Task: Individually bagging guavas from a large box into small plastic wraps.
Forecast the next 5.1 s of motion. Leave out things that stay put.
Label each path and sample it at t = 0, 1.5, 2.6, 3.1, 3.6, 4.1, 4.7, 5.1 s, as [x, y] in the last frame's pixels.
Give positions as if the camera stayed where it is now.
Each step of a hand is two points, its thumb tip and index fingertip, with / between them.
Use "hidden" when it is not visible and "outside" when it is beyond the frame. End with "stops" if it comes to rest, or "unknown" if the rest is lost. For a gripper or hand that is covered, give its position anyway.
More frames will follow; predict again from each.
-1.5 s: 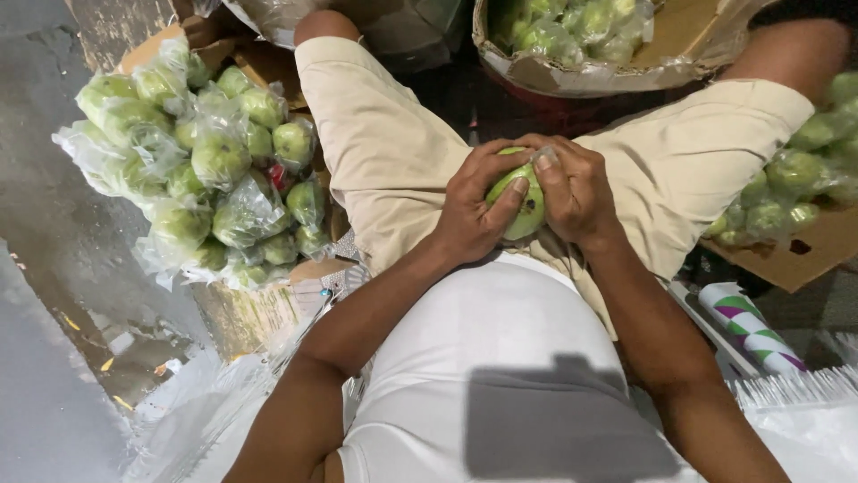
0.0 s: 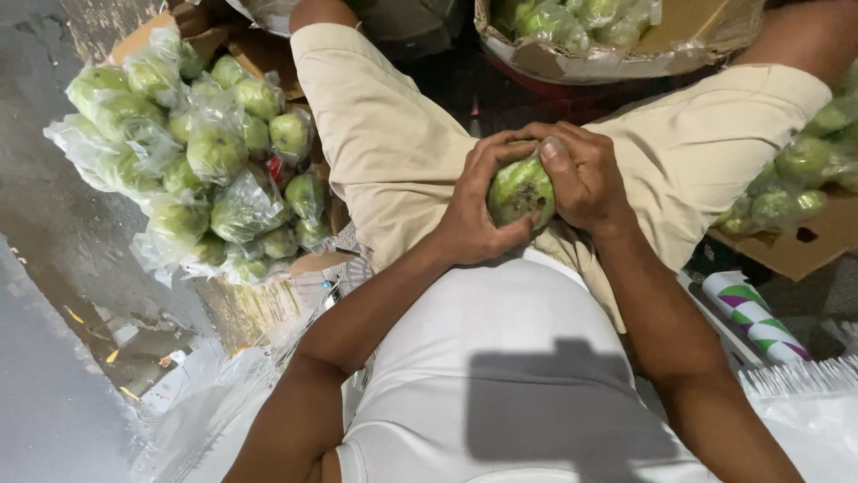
large blemished green guava: [521, 193] outside outside stops
green guava in plastic wrap: hidden hidden hidden outside outside [600, 91] [574, 120] [546, 104]
left hand: [541, 219]/[532, 147] [531, 107]/[533, 40] outside outside outside [572, 81]/[555, 18] [556, 76]/[534, 113] [538, 42]/[501, 106]
right hand: [553, 143]/[519, 138] outside outside outside outside [683, 83]/[594, 50] [650, 96]/[533, 122] [537, 144]/[543, 63]

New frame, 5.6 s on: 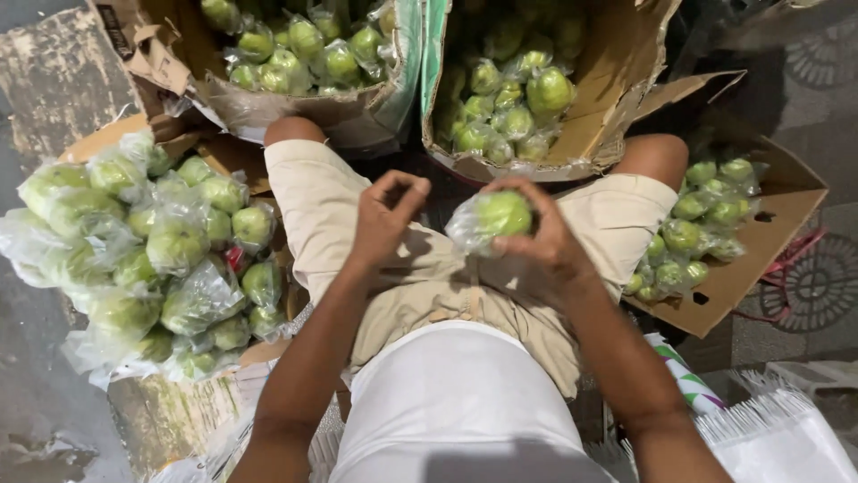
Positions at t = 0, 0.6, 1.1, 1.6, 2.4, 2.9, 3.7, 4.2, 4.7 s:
green guava in plastic wrap: [496, 220] [524, 77] hidden hidden hidden hidden hidden hidden hidden
green guava in loose plastic wrap: hidden hidden hidden [324, 39] [565, 142] [535, 187] [561, 220] [535, 216] [552, 79]
left hand: [424, 186]/[425, 189] [400, 145]/[406, 134] [320, 62]/[316, 43] [327, 50]/[321, 37] [504, 180]/[508, 130] [541, 216]/[521, 154] [538, 288]/[515, 210] [512, 234]/[513, 205] [418, 195]/[415, 173]
right hand: [494, 243]/[488, 182] [536, 69]/[552, 58] [526, 77]/[537, 65] [522, 74]/[532, 63] [609, 139]/[571, 115] [584, 191]/[550, 157] [567, 240]/[567, 171] [529, 225]/[539, 181] [539, 69]/[567, 55]

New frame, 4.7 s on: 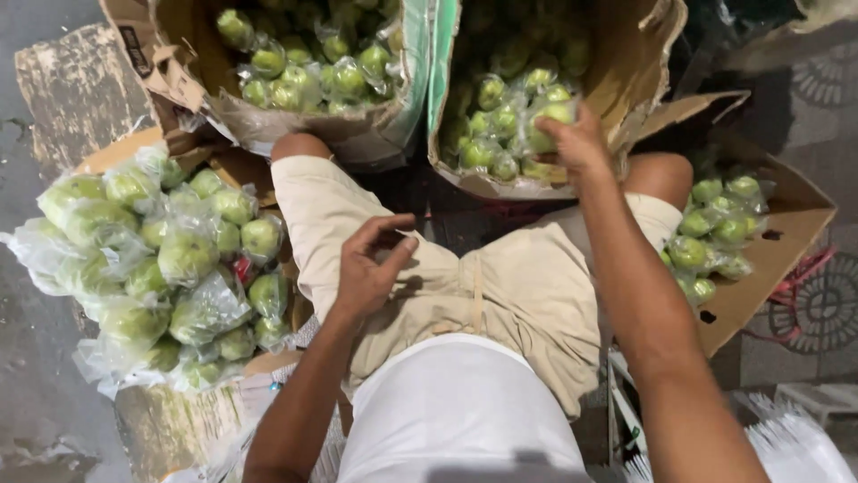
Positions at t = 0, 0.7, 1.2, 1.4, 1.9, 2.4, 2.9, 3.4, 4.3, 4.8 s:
green guava in plastic wrap: hidden hidden hidden [350, 118] [424, 113] [519, 246] [538, 273] [489, 282] [516, 90] hidden
left hand: [419, 244]/[416, 222] [287, 32]/[289, 25] [362, 135]/[345, 107] [361, 126]/[346, 115] [431, 160]/[427, 83] [504, 273]/[513, 210] [516, 312]/[513, 233] [511, 303]/[498, 265] [403, 213]/[400, 173] [392, 74]/[388, 41]
right hand: [538, 115]/[565, 101] [540, 143]/[544, 127] [512, 133]/[523, 116] [505, 132]/[516, 118] [530, 118]/[502, 105] [530, 275]/[527, 197] [508, 300]/[556, 237] [479, 312]/[502, 259] [510, 119]/[530, 82] [511, 127]/[525, 109]

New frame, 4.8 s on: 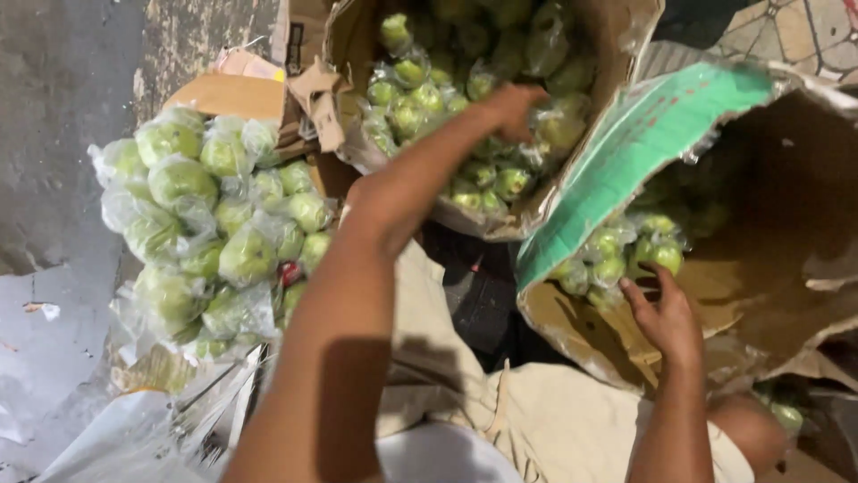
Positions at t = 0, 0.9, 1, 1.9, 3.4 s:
yellow guava in plastic wrap: [560, 127] [519, 151] [529, 198] [650, 420] [259, 407]
left hand: [526, 135]/[540, 97] [491, 170]/[516, 115] [499, 217]/[538, 153] outside/[573, 463] [230, 425]/[248, 392]
right hand: [624, 283]/[645, 265] [629, 283]/[646, 260] [649, 301]/[644, 267] [734, 479]/[690, 423] [670, 273]/[673, 259]

